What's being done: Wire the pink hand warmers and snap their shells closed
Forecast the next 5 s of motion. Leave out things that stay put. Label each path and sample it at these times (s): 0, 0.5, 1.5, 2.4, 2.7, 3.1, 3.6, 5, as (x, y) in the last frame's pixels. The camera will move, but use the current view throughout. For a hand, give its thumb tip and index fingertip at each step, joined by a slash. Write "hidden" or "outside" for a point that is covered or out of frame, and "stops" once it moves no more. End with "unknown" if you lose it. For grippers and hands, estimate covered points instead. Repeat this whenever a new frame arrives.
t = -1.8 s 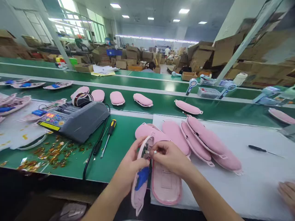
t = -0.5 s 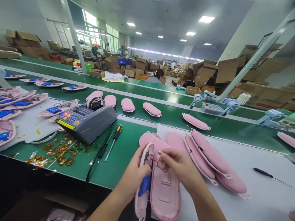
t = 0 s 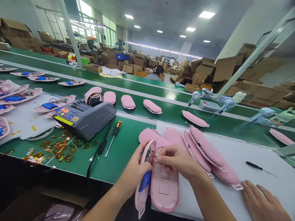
pink hand warmer: (157, 178) (157, 180) (148, 179) (148, 172) (146, 173) (144, 171) (144, 171) (143, 182)
left hand: (152, 167)/(151, 142) (153, 166)/(151, 142) (142, 156)/(137, 143) (137, 161)/(146, 142) (133, 160)/(144, 141) (139, 163)/(149, 158) (138, 157)/(145, 142) (150, 189)/(146, 144)
right hand: (156, 159)/(159, 164) (158, 160)/(157, 166) (164, 187)/(165, 174) (158, 183)/(159, 171) (157, 191)/(157, 182) (147, 182)/(150, 172) (153, 170)/(152, 159) (182, 176)/(176, 158)

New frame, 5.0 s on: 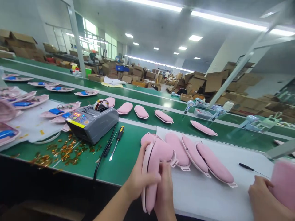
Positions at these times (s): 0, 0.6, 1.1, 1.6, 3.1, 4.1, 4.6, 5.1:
pink hand warmer: (151, 175) (151, 175) (162, 198) (160, 199) (164, 166) (162, 164) (178, 109) (167, 114)
pink hand warmer: (141, 112) (141, 112) (141, 112) (141, 112) (141, 112) (141, 112) (141, 112) (163, 100)
left hand: (159, 179)/(151, 143) (158, 204)/(158, 148) (170, 196)/(185, 170) (176, 163)/(182, 175) (157, 160)/(162, 157) (158, 161)/(161, 161) unknown

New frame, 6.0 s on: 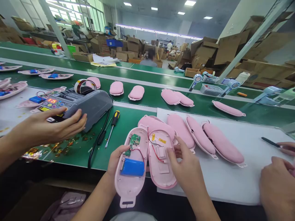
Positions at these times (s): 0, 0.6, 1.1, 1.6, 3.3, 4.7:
pink hand warmer: (147, 161) (144, 163) (148, 163) (151, 162) (154, 167) (151, 170)
left hand: (132, 147)/(144, 149) (127, 150)/(141, 147) (127, 159)/(130, 160) (137, 152)/(151, 153) (145, 157)/(149, 139) (151, 161)/(151, 136)
right hand: (169, 148)/(172, 138) (159, 154)/(153, 157) (152, 140)/(155, 137) (159, 135)/(163, 144) (154, 129)/(153, 134) (152, 146)/(145, 148)

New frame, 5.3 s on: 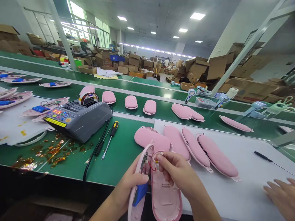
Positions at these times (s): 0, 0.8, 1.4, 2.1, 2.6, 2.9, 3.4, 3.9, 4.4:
pink hand warmer: (154, 186) (153, 187) (153, 187) (154, 187) (156, 171) (153, 169) (151, 163) (145, 159) (148, 162)
left hand: (149, 179)/(155, 149) (148, 178)/(153, 150) (149, 179)/(152, 150) (150, 164)/(152, 148) (151, 162)/(149, 147) (153, 155)/(147, 143) (149, 155)/(145, 138) (139, 154)/(145, 143) (144, 154)/(140, 130)
right hand: (156, 154)/(158, 168) (169, 150)/(165, 146) (154, 166)/(151, 171) (168, 166)/(173, 154) (165, 175)/(166, 163) (162, 179)/(166, 164) (155, 178)/(161, 159) (150, 183)/(155, 160) (155, 163)/(155, 150)

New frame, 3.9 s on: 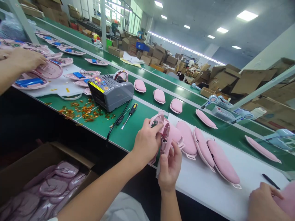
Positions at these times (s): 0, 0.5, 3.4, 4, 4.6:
pink hand warmer: (161, 136) (165, 139) (160, 170) (165, 147) (164, 148)
left hand: (157, 131)/(164, 125) (162, 131)/(164, 112) (183, 140)/(185, 168) (157, 138)/(160, 132) (159, 142)/(160, 132)
right hand: (164, 153)/(170, 140) (171, 141)/(172, 132) (205, 138)/(184, 150) (176, 150)/(180, 147) (173, 147)/(177, 143)

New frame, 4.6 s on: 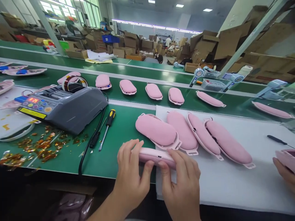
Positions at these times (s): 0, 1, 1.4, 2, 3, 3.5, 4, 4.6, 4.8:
pink hand warmer: (156, 158) (156, 155) (162, 118) (167, 87) (159, 87) stops
pink hand warmer: (154, 91) (154, 91) (154, 91) hidden (137, 156) (145, 159) (151, 160) stops
left hand: (146, 158)/(144, 144) (153, 158)/(148, 150) unknown

